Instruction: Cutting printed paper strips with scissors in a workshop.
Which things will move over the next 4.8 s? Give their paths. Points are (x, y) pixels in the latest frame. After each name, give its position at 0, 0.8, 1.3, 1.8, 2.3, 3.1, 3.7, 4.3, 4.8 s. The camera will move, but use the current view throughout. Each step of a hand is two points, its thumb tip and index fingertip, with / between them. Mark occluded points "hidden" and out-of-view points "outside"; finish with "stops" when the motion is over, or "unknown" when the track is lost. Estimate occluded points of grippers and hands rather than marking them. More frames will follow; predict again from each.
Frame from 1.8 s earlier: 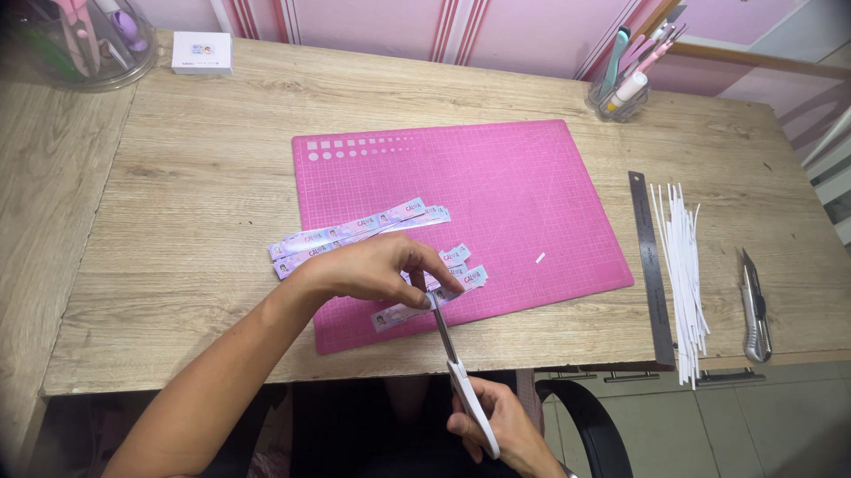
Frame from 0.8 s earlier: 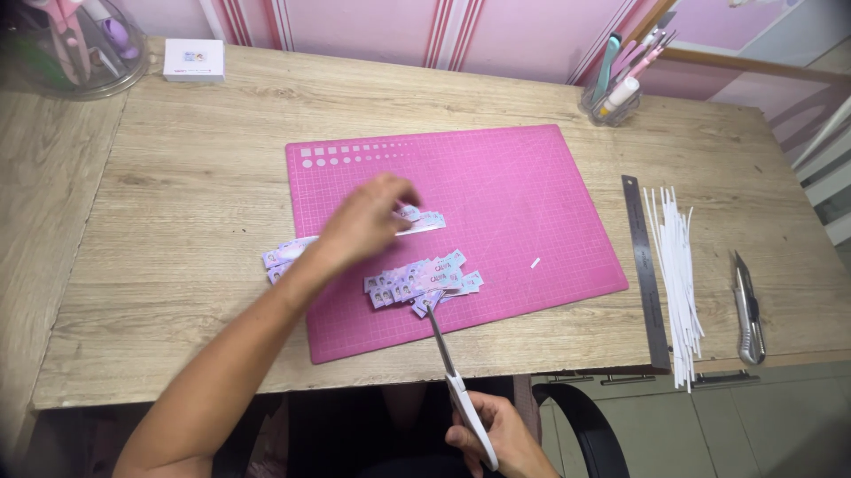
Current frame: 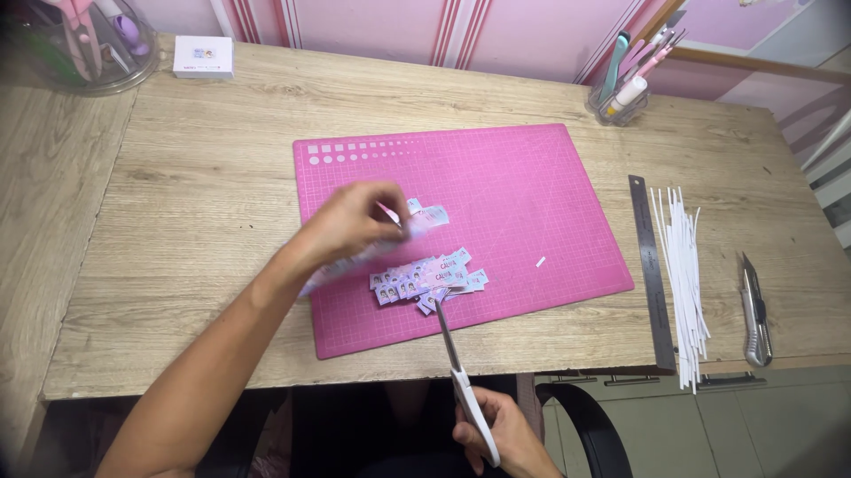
pastel printed label strip: (375, 250) (400, 309) (397, 311) (364, 303) (387, 295) (427, 304) (430, 303) (384, 290) hidden
pastel printed label strip: hidden (358, 228) (358, 228) (358, 228) (358, 228) (358, 228) (358, 228) (358, 228) (382, 220)
left hand: (409, 238)/(408, 225) (423, 305)/(463, 296) (419, 305)/(463, 297) (406, 288)/(442, 277) (424, 274)/(444, 260) (416, 300)/(461, 300) (418, 302)/(467, 301) (395, 281)/(419, 276) (381, 229)/(377, 206)

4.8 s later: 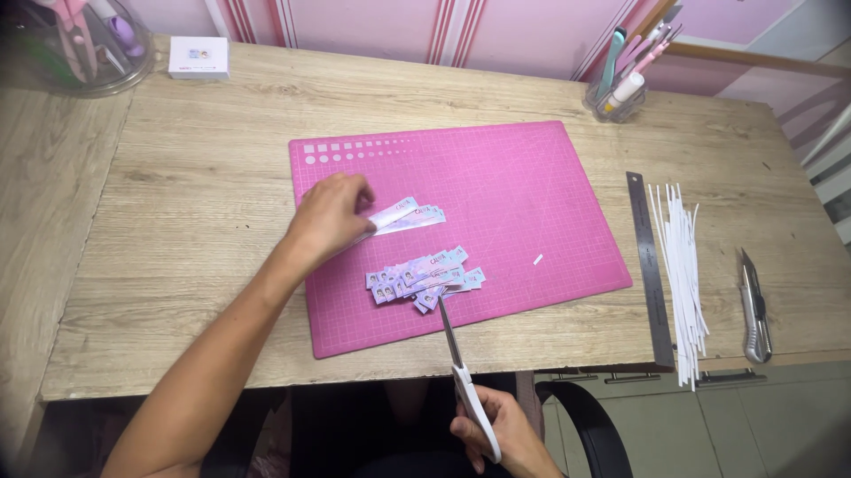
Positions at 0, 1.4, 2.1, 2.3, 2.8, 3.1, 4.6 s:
pastel printed label strip: (375, 220) (395, 305) (398, 311) (398, 312) (357, 303) (367, 292) (421, 299)
left hand: (375, 229)/(371, 206) (416, 298)/(449, 285) (419, 305)/(455, 293) (421, 306)/(454, 294) (397, 282)/(418, 273) (411, 263)/(426, 258) (422, 311)/(457, 288)

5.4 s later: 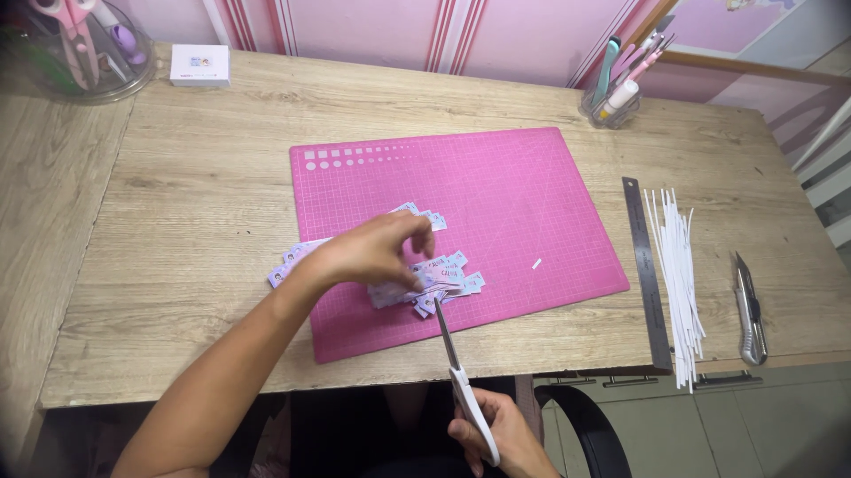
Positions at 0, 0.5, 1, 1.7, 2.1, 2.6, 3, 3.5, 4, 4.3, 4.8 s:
pastel printed label strip: hidden (382, 231) (378, 228) (376, 233) (397, 272) (398, 303) (402, 311) (402, 312) (358, 310) (367, 290) (419, 306)
left hand: (417, 289)/(427, 260) (376, 248)/(370, 219) (378, 240)/(377, 216) (373, 234)/(375, 225) (414, 270)/(440, 254) (415, 299)/(449, 286) (424, 307)/(456, 293) (423, 307)/(457, 293) (400, 292)/(423, 281) (417, 277)/(426, 268) (419, 304)/(443, 293)

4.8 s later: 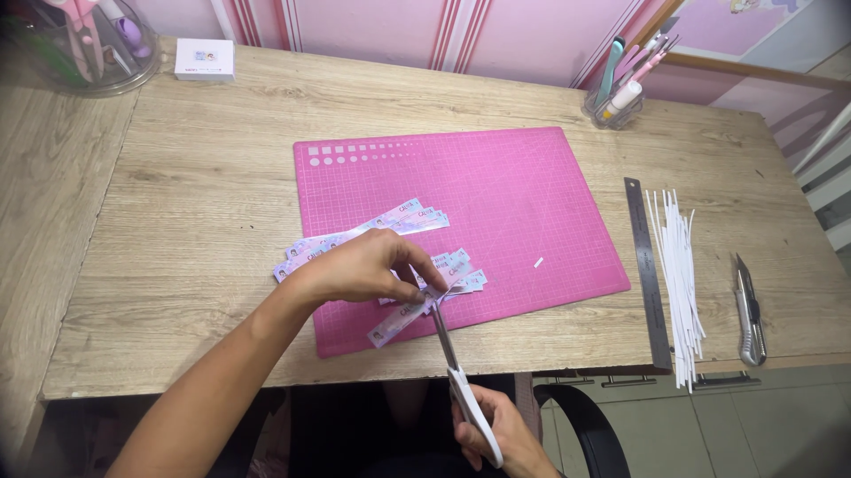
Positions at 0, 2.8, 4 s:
left hand: (420, 302)/(444, 291) (442, 267)/(445, 240) (371, 232)/(375, 215)

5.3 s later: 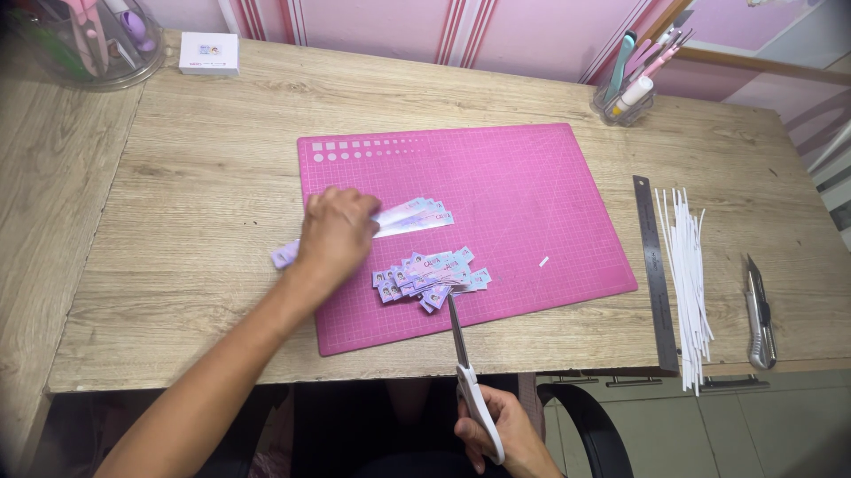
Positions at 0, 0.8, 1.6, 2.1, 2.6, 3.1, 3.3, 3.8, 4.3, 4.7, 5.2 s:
pastel printed label strip: hidden hidden hidden (348, 226) (354, 231) (361, 220) (369, 215) (389, 205) (391, 207) (408, 274) (394, 301)
pastel printed label strip: hidden hidden hidden (344, 224) (351, 229) (359, 217) stops
pastel printed label strip: hidden hidden hidden hidden hidden (386, 220) (368, 220) stops
left hand: (367, 214)/(371, 227) (375, 220)/(383, 204) (382, 222)/(386, 205) (291, 262)/(288, 237) (297, 253)/(292, 233) (299, 263)/(302, 249) (316, 235)/(324, 219) (390, 213)/(382, 202) (391, 215)/(385, 203) (425, 271)/(453, 259) (423, 296)/(456, 286)

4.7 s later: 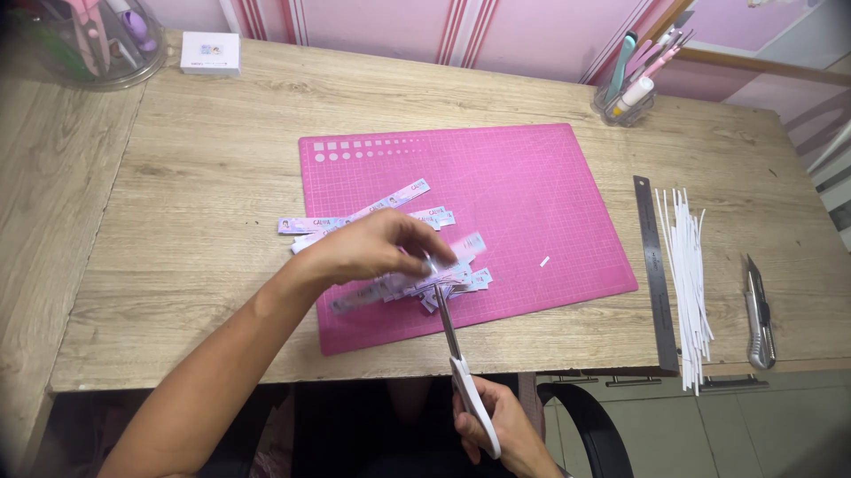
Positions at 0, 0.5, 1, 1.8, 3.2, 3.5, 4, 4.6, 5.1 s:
pastel printed label strip: (408, 275) (394, 301) (396, 306) (366, 289) (431, 304) (430, 304) (397, 301) hidden hidden
pastel printed label strip: (348, 223) (348, 223) (348, 223) (348, 223) (348, 223) (348, 223) (348, 223) (348, 223) (383, 226)
left hand: (425, 272)/(452, 260) (422, 297)/(456, 287) (430, 304)/(457, 293) (422, 272)/(432, 260) (426, 317)/(461, 299) (425, 316)/(460, 299) (421, 305)/(443, 282) (388, 225)/(389, 213) (388, 234)/(383, 218)
right hand: (455, 424)/(461, 419) (450, 420)/(463, 419) (444, 413)/(465, 416) (448, 426)/(467, 430) (444, 424)/(465, 423) (445, 424)/(463, 423) (444, 426)/(467, 429) stops

